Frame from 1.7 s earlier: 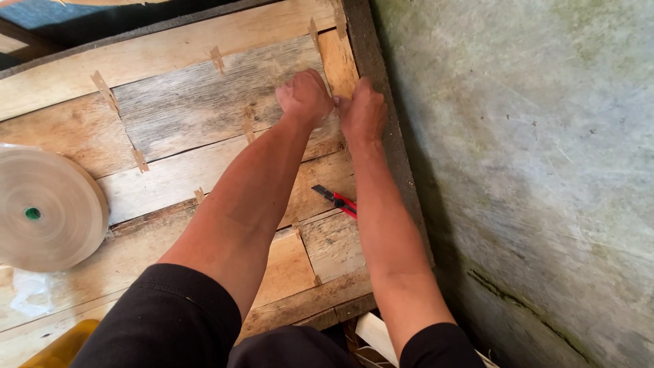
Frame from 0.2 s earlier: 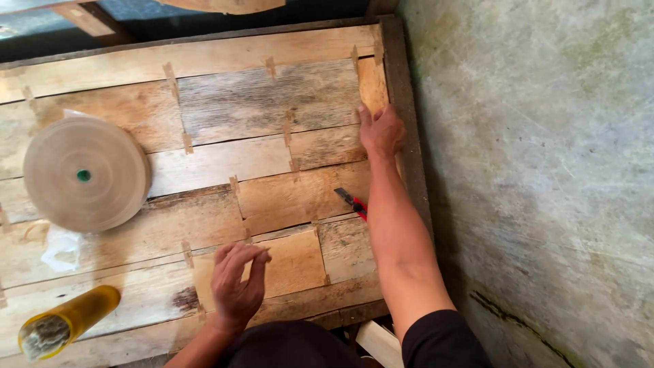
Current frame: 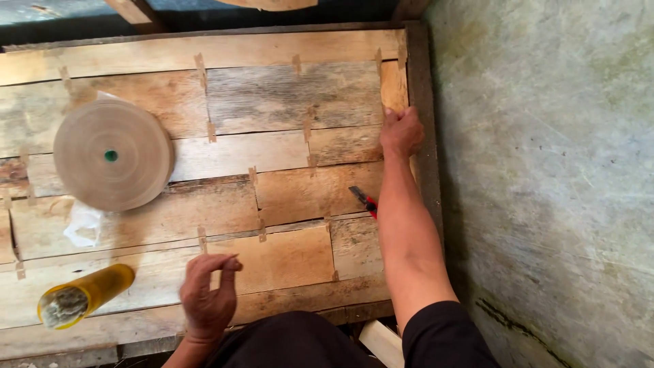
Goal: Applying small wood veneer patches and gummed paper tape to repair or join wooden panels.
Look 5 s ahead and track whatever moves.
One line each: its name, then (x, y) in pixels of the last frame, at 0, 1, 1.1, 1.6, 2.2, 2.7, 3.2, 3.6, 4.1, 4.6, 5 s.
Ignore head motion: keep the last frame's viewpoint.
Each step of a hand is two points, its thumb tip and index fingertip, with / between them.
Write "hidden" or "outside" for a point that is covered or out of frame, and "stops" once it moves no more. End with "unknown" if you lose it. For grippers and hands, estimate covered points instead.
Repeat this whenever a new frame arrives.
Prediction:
red utility knife: (369, 204) (369, 204) (369, 204) (369, 204) (369, 204) (369, 204) (369, 204) (369, 204) (369, 204) (369, 204) (389, 218)
strip of brown gummed paper tape: (232, 258) (133, 336) (120, 352) outside outside outside (229, 363) outside outside (232, 366) (183, 353)
left hand: (235, 260)/(233, 259) (68, 345)/(117, 313) (43, 366)/(102, 329) outside outside outside outside/(167, 364) outside/(218, 362) outside outside/(224, 367) (177, 363)/(180, 359)
right hand: (389, 108)/(399, 120) (226, 293)/(221, 286) (213, 307)/(206, 297) (147, 364)/(156, 341) outside/(158, 351) outside/(181, 346) (256, 361)/(262, 360) outside outside (250, 351)/(254, 327) (380, 246)/(399, 226)

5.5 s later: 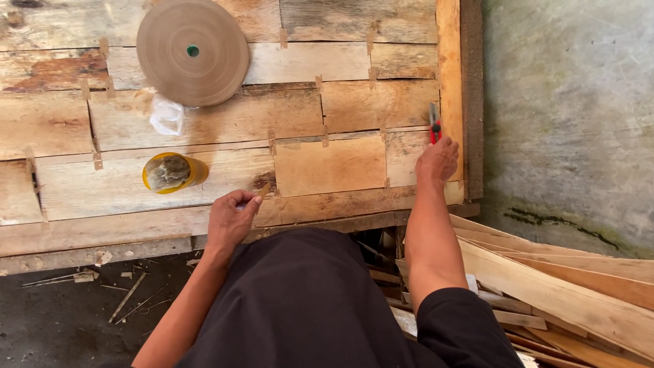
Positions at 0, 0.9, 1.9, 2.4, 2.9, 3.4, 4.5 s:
red utility knife: (435, 133) (429, 147) stops
strip of brown gummed paper tape: (263, 192) (320, 138) (313, 105) (313, 104) (314, 108) (312, 127) (211, 195)
left hand: (260, 199)/(260, 203) (319, 140)/(321, 146) (312, 105)/(316, 121) (312, 111)/(312, 124) (313, 112)/(316, 123) (310, 131)/(306, 135) (209, 195)/(215, 200)
right hand: (430, 146)/(443, 143) (319, 129)/(319, 126) (311, 97)/(315, 97) (310, 97)/(325, 79) (309, 105)/(323, 81) (309, 104)/(323, 81) (402, 87)/(413, 78)

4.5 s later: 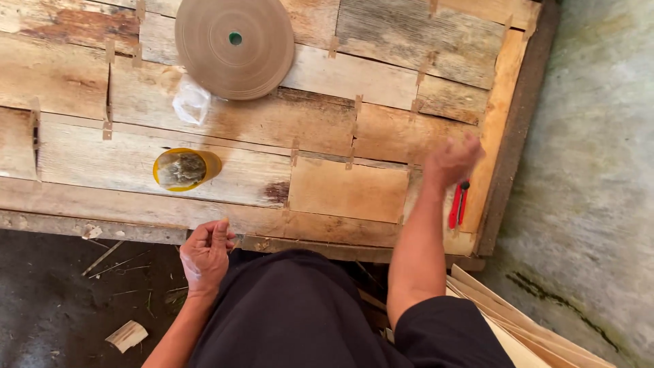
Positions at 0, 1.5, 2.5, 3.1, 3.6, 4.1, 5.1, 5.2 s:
red utility knife: (460, 197) (335, 136) (335, 150) (324, 153) (315, 161) (309, 192) (396, 161) (396, 162)
strip of brown gummed paper tape: (226, 222) (116, 269) (95, 290) (116, 297) (131, 292) (144, 285) (146, 278) (149, 279)
left hand: (224, 223)/(228, 225) (104, 268)/(122, 267) (83, 289)/(101, 288) (106, 297)/(122, 296) (122, 293)/(134, 292) (135, 284)/(146, 284) (140, 278)/(149, 279) (141, 279)/(151, 280)
right hand: (453, 141)/(467, 135) (309, 145)/(316, 145) (313, 160)/(322, 157) (307, 166)/(318, 162) (304, 170)/(313, 164) (300, 202)/(307, 195) (378, 167)/(383, 167) (383, 160)/(388, 159)

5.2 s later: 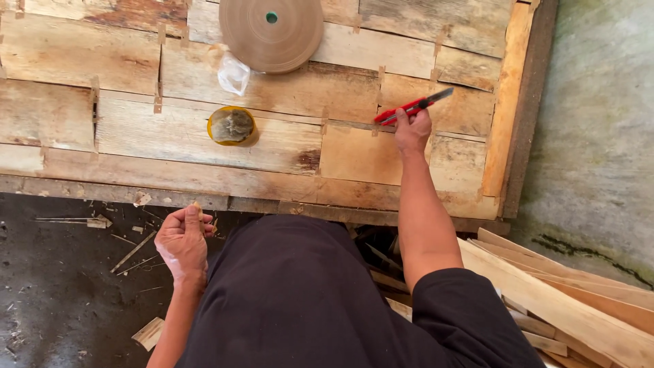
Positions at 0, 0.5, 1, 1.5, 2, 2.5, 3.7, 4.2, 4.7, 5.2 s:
red utility knife: (412, 107) (407, 107) (461, 140) (475, 160) (466, 176) (466, 176) (466, 176) (466, 176) (474, 167) (411, 153)
strip of brown gummed paper tape: (197, 208) (199, 210) (208, 206) (234, 194) (250, 187) (239, 194) (228, 202) (231, 195) (240, 193) (247, 193)
left hand: (190, 205)/(199, 210) (193, 206)/(201, 210) (202, 203)/(209, 208) (228, 192)/(233, 195) (248, 187)/(251, 191) (238, 193)/(240, 196) (224, 202)/(229, 206) (230, 195)/(232, 199) (238, 194)/(241, 197) (244, 191)/(247, 194)
right hand: (400, 106)/(404, 105) (397, 108)/(401, 108) (449, 134)/(453, 134) (460, 170)/(468, 167) (404, 155)/(437, 140) (336, 152)/(364, 127) (278, 226)/(265, 188) (355, 185)/(380, 158) (446, 166)/(483, 172) (411, 154)/(420, 150)

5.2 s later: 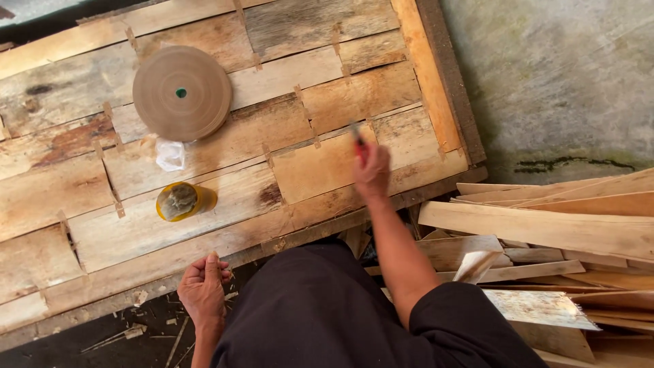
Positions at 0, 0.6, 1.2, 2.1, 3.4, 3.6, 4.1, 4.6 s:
red utility knife: (362, 151) (325, 154) stops
strip of brown gummed paper tape: (215, 256) (207, 251) (208, 248) (206, 256) (229, 232) (249, 215) (281, 210) (301, 166)
left hand: (210, 255)/(216, 256) (204, 251)/(208, 252) (204, 248)/(209, 250) (203, 256)/(208, 258) (224, 234)/(226, 231) (245, 217)/(247, 213) (280, 216)/(286, 214) (303, 163)/(306, 163)
right hand: (359, 154)/(365, 146) (376, 138)/(405, 117) (414, 142)/(453, 144) (356, 99)/(382, 72) (296, 138)/(296, 125) (268, 187)/(258, 176) (282, 212)/(276, 190) (298, 158)/(308, 148)

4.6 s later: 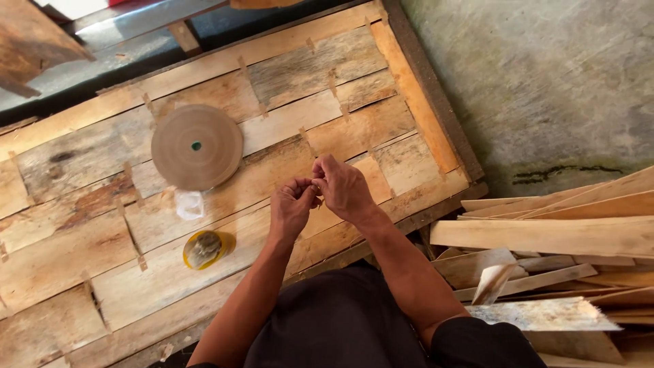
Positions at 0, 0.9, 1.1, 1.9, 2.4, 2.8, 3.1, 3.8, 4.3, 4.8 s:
strip of brown gummed paper tape: (315, 186) (393, 110) (403, 104) (399, 84) (399, 82) (399, 85) (397, 86) (392, 95) (374, 81) (368, 77)
left hand: (315, 184)/(318, 184) (393, 115)/(389, 120) (402, 103)/(397, 111) (395, 85)/(389, 89) (391, 88)/(387, 93) (391, 91)/(387, 95) (398, 88)/(392, 97) (392, 93)/(394, 97) (356, 81)/(370, 82) (352, 83)/(365, 83)
right hand: (313, 179)/(320, 168) (397, 101)/(406, 95) (409, 94)/(418, 90) (402, 79)/(413, 68) (408, 73)/(427, 61) (408, 76)/(431, 67) (399, 84)/(428, 66) (401, 80)/(431, 55) (384, 79)/(377, 86) (375, 78)/(374, 81)

